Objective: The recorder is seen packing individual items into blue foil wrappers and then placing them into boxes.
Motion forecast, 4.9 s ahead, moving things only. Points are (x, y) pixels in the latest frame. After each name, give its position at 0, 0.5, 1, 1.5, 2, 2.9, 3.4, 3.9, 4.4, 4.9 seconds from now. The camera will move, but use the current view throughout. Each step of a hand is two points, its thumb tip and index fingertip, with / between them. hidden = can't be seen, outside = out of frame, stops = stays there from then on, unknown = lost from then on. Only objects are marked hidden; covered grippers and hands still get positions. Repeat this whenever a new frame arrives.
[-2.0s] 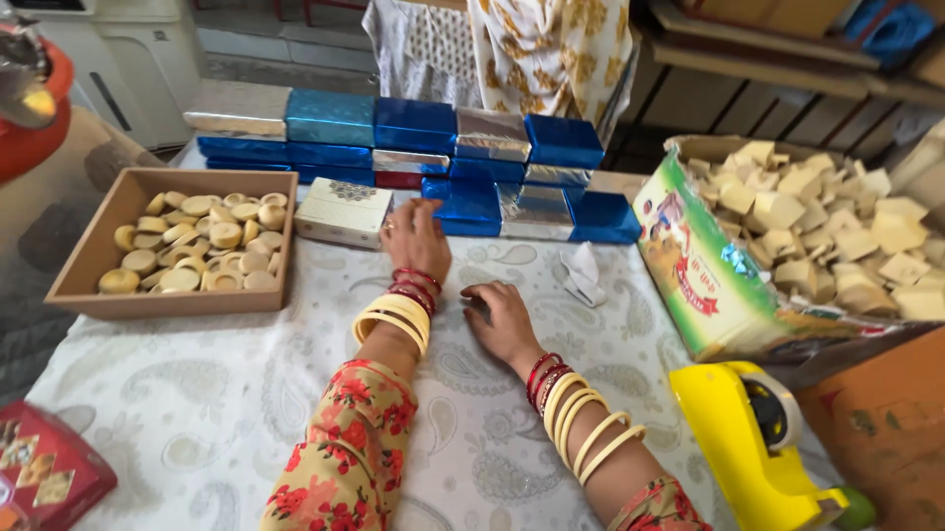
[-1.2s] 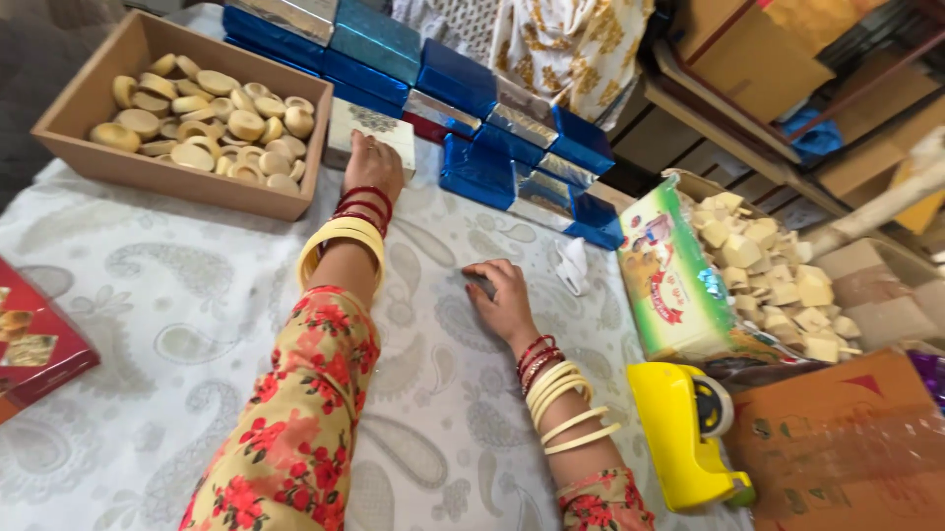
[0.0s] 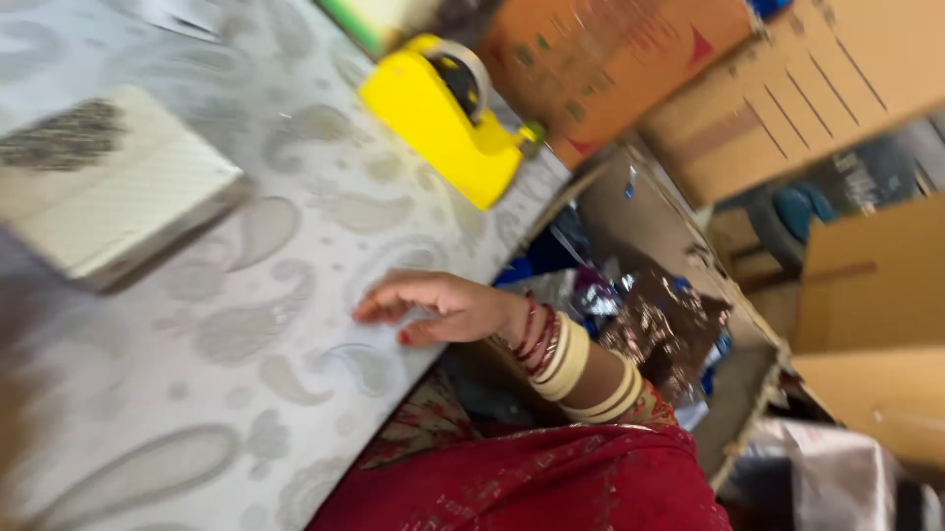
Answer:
blue and silver foil sheet: hidden (558, 268) (648, 261) (548, 228) (550, 319) (504, 227) (104, 211) outside (41, 204) outside
right hand: (396, 329)/(363, 298) (575, 245)/(578, 246) (671, 223)/(678, 220) (448, 333)/(464, 319) (590, 282)/(617, 253) (426, 323)/(419, 273) (473, 320)/(486, 270) (185, 364)/(99, 262) (258, 114)/(261, 111) (272, 129)/(276, 113)

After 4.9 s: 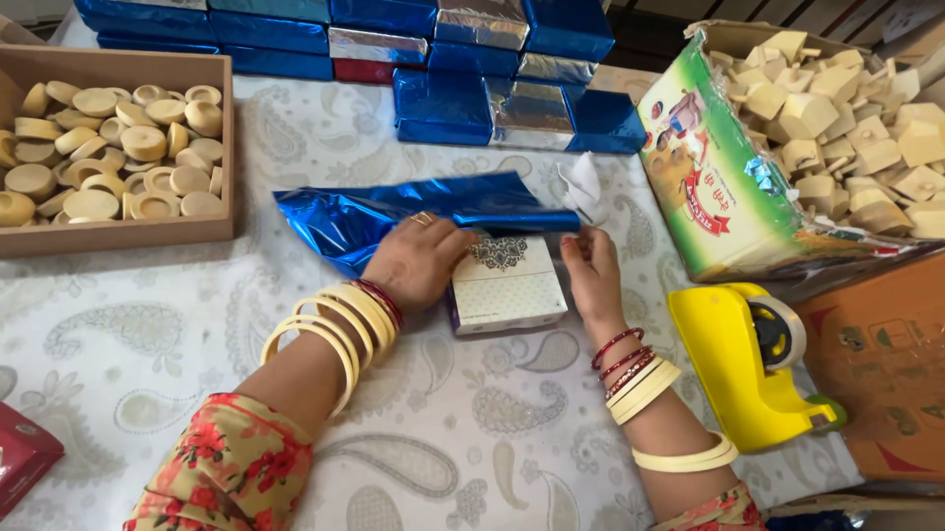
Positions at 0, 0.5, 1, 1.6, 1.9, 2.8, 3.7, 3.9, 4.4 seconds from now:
white patterned box with purple side: (505, 283) (492, 288) (609, 234) (553, 263) (548, 265) (574, 285) stops
blue and silver foil sheet: (406, 218) (406, 191) (417, 194) (530, 381) (522, 353) (525, 364) (533, 338) (560, 300) (547, 282)
left hand: (461, 259)/(478, 238) (454, 240)/(451, 229) (442, 257)/(432, 229) (555, 364)/(558, 337) (485, 311)/(490, 263) (484, 339)/(476, 281) (483, 246)/(482, 246) (520, 320)/(532, 317) (497, 357)/(509, 279)
right hand: (567, 240)/(572, 230) (530, 274)/(545, 243) (652, 238)/(632, 213) (582, 244)/(585, 232) (566, 247)/(566, 235) (576, 253)/(579, 240) (500, 391)/(514, 393) (536, 320)/(537, 295) (548, 304)/(531, 247)

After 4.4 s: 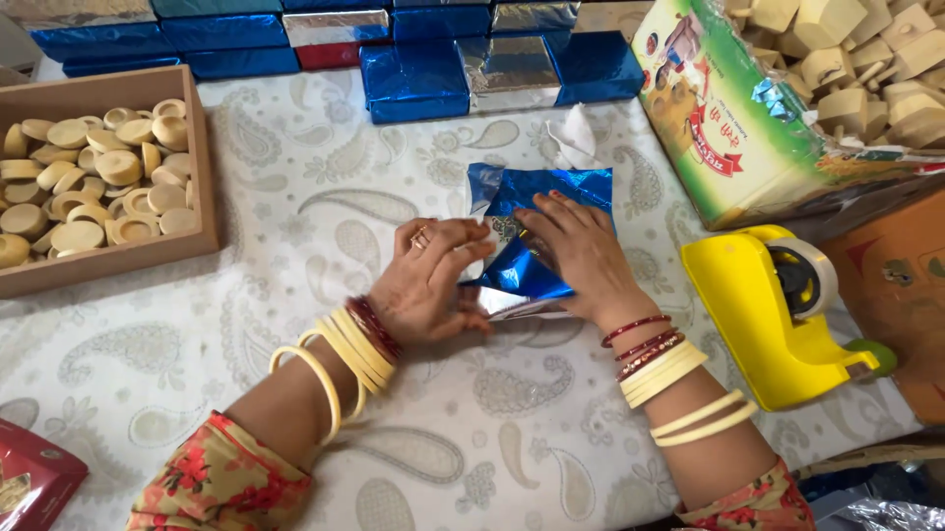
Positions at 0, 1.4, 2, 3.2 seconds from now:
blue and silver foil sheet: (532, 254) (481, 261) (430, 231) (415, 279)
left hand: (487, 338)/(493, 255) (513, 354)/(511, 300) (462, 283)/(438, 215) (411, 227)/(404, 214)
right hand: (546, 275)/(519, 218) (498, 258)/(493, 241) (450, 212)/(438, 200) (439, 228)/(436, 224)

